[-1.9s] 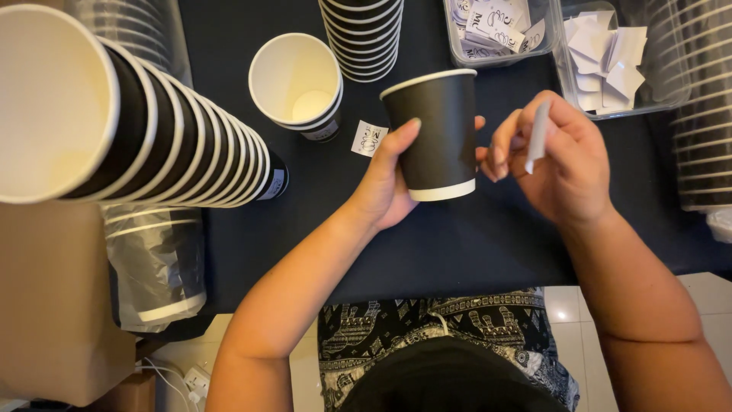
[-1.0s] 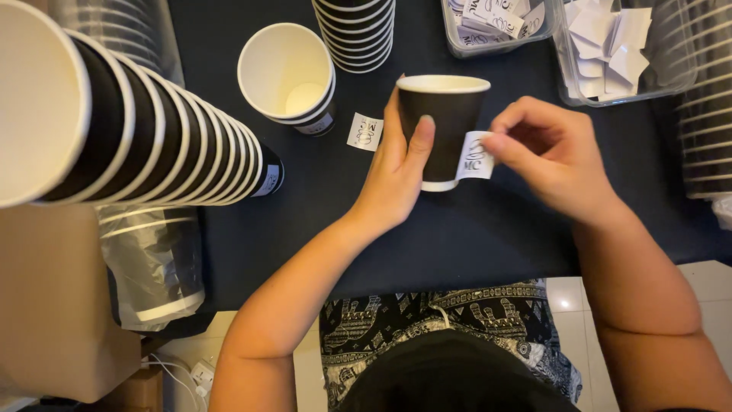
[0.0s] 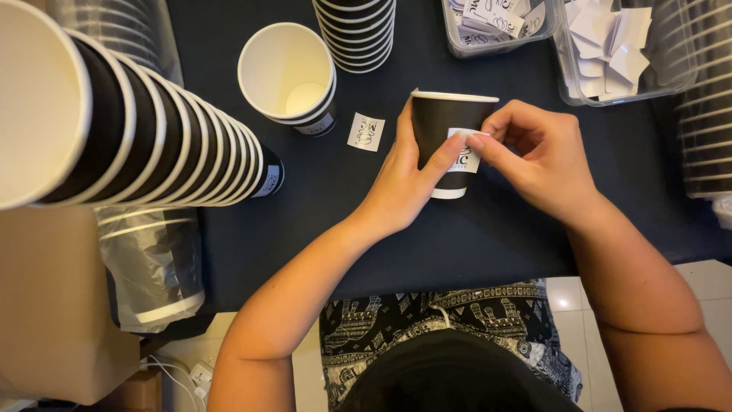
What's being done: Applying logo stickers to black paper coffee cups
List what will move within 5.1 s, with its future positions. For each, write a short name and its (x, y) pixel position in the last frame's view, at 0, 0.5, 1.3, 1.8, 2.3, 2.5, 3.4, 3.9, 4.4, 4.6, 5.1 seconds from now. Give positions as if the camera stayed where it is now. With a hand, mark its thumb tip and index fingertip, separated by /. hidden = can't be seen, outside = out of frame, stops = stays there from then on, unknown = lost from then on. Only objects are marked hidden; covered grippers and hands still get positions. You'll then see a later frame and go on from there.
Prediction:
black paper coffee cup: (452, 143) (456, 150) (484, 91) (280, 69) stops
white MC logo sticker: (366, 132) (366, 132) (366, 132) (386, 132) (421, 133) (446, 136) (422, 115) stops
left hand: (455, 139)/(420, 92) (436, 136)/(425, 103) (398, 130)/(418, 77) (412, 136)/(416, 123) (435, 146)/(457, 147) (447, 154)/(460, 167) (443, 131)/(432, 109) stops
right hand: (469, 140)/(486, 147) (456, 152)/(505, 158) (486, 125)/(557, 14) (277, 134)/outside (465, 84)/(454, 93) (473, 118)/(468, 119) (454, 124)/(457, 120) stops

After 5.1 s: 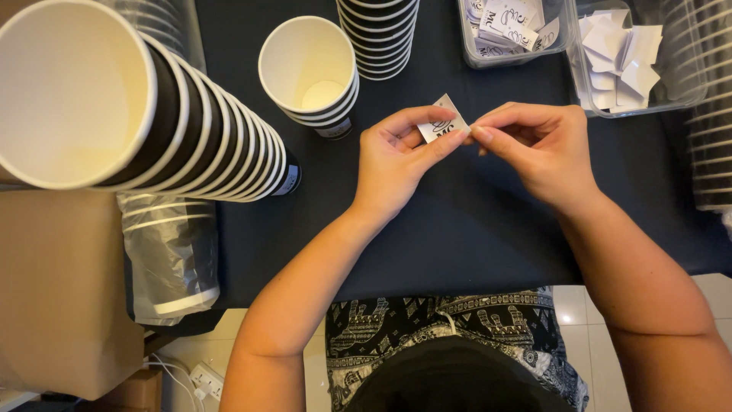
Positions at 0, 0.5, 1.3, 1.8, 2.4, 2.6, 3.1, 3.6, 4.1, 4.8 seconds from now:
black paper coffee cup: hidden hidden hidden hidden outside (456, 89) (434, 120) (447, 140) stops
white MC logo sticker: (443, 121) (455, 120) (481, 118) (476, 168) (472, 213) (471, 228) (558, 98) (458, 153) stops
left hand: (463, 138)/(452, 113) (464, 133)/(464, 124) (466, 155)/(464, 141) outside (472, 51)/outside (413, 111)/(469, 89) (452, 142)/(418, 87) (421, 117)/(429, 111) (428, 125)/(432, 110) (448, 128)/(432, 111)
right hand: (474, 133)/(473, 132) (470, 135)/(472, 132) (491, 127)/(496, 134) outside (626, 71)/(583, 18) (473, 167)/(491, 205) (586, 93)/(555, 99) (469, 134)/(478, 144) (465, 132)/(477, 145) (463, 135)/(481, 146)

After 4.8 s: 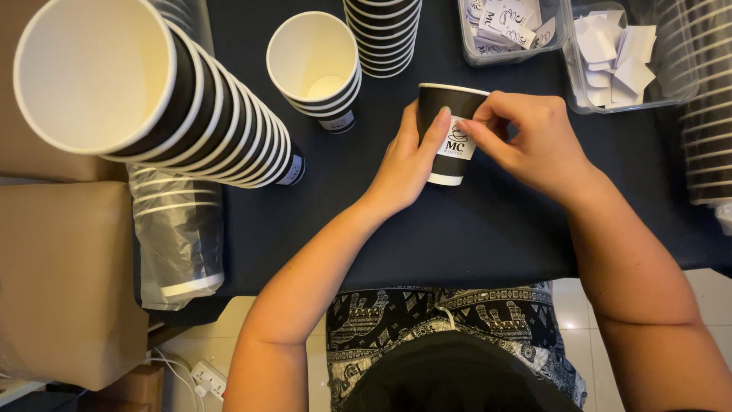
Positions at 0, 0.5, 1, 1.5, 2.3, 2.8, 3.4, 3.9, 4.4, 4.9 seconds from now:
black paper coffee cup: (452, 133) (461, 136) (447, 125) (446, 125) (502, 82) (338, 5) (312, 53) stops
white MC logo sticker: (457, 138) (466, 139) (447, 126) (447, 126) (492, 122) hidden hidden hidden hidden hidden
white MC logo sticker: hidden hidden hidden hidden hidden hidden hidden (475, 78) (442, 110) (442, 113)
left hand: (449, 113)/(434, 100) (448, 115)/(446, 104) (430, 112)/(435, 105) (423, 111)/(424, 94) (424, 121)/(434, 81) (429, 121)/(442, 115) (434, 117)/(450, 109) (456, 124)/(455, 94) (445, 115)/(456, 98) (458, 127)/(449, 96)
right hand: (464, 122)/(481, 133) (463, 117)/(501, 125) (447, 138)/(487, 122) (448, 132)/(488, 128) (499, 102)/outside (301, 66)/outside (511, 12)/outside (489, 64)/(495, 59) (467, 130)/(468, 120) (471, 130)/(467, 128)

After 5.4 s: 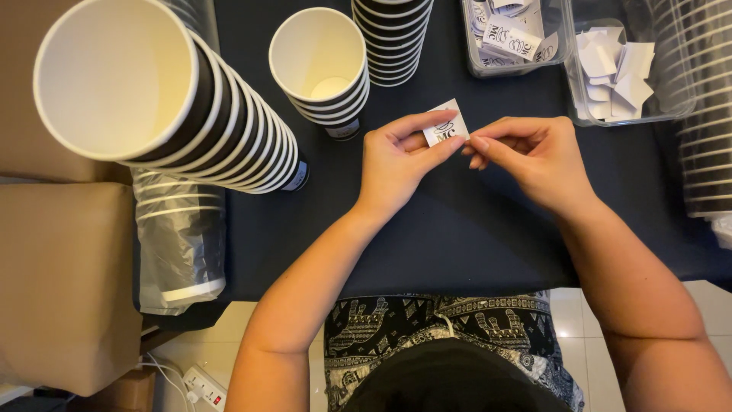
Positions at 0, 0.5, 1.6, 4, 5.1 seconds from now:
white MC logo sticker: (445, 124) (445, 124) (447, 123) hidden (473, 160)
left hand: (463, 141)/(452, 108) (463, 141)/(453, 108) (466, 140)/(456, 109) (511, 14)/outside (470, 149)/(423, 106)
right hand: (474, 142)/(470, 140) (474, 142)/(469, 140) (476, 139)/(471, 137) outside (479, 128)/(483, 144)

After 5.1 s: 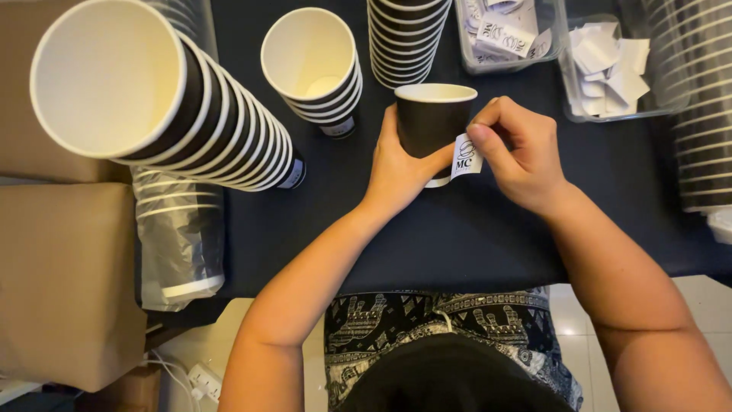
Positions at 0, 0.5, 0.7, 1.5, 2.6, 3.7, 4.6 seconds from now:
black paper coffee cup: (435, 132) (444, 139) (447, 142) (450, 143) (445, 141) (464, 21) (309, 48)
white MC logo sticker: (467, 154) (461, 150) (459, 149) (459, 148) (452, 142) (412, 87) hidden
left hand: (464, 144)/(418, 101) (453, 123)/(426, 99) (431, 116)/(427, 105) (457, 133)/(432, 107) (420, 125)/(420, 102) (411, 117)/(432, 106) (425, 125)/(444, 114)
right hand: (473, 121)/(477, 138) (467, 121)/(480, 138) (462, 120)/(477, 135) (461, 120)/(477, 135) (449, 140)/(491, 157) (449, 77)/outside (509, 60)/(521, 34)

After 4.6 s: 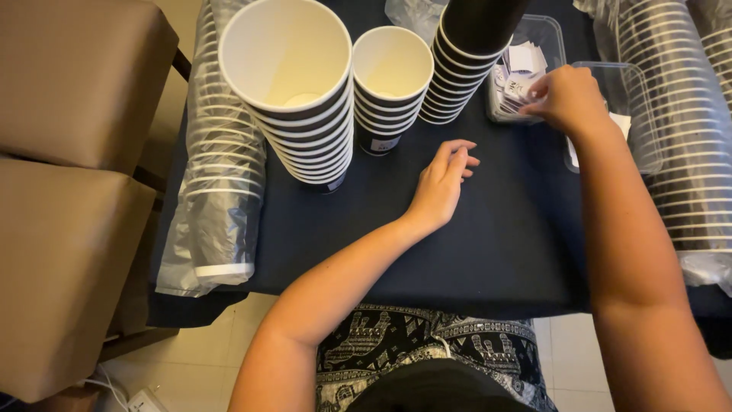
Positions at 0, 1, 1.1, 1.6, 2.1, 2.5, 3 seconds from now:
white MC logo sticker: (518, 88) (479, 153) (475, 150) (466, 152) stops
left hand: (460, 152)/(473, 147) (480, 160)/(494, 148) (472, 158)/(493, 152) (480, 163)/(475, 141) (481, 163)/(474, 138) (483, 163)/(476, 138) (487, 164)/(480, 143)
right hand: (521, 115)/(531, 97) (493, 159)/(492, 148) (492, 164)/(496, 149) (485, 168)/(484, 162) stops

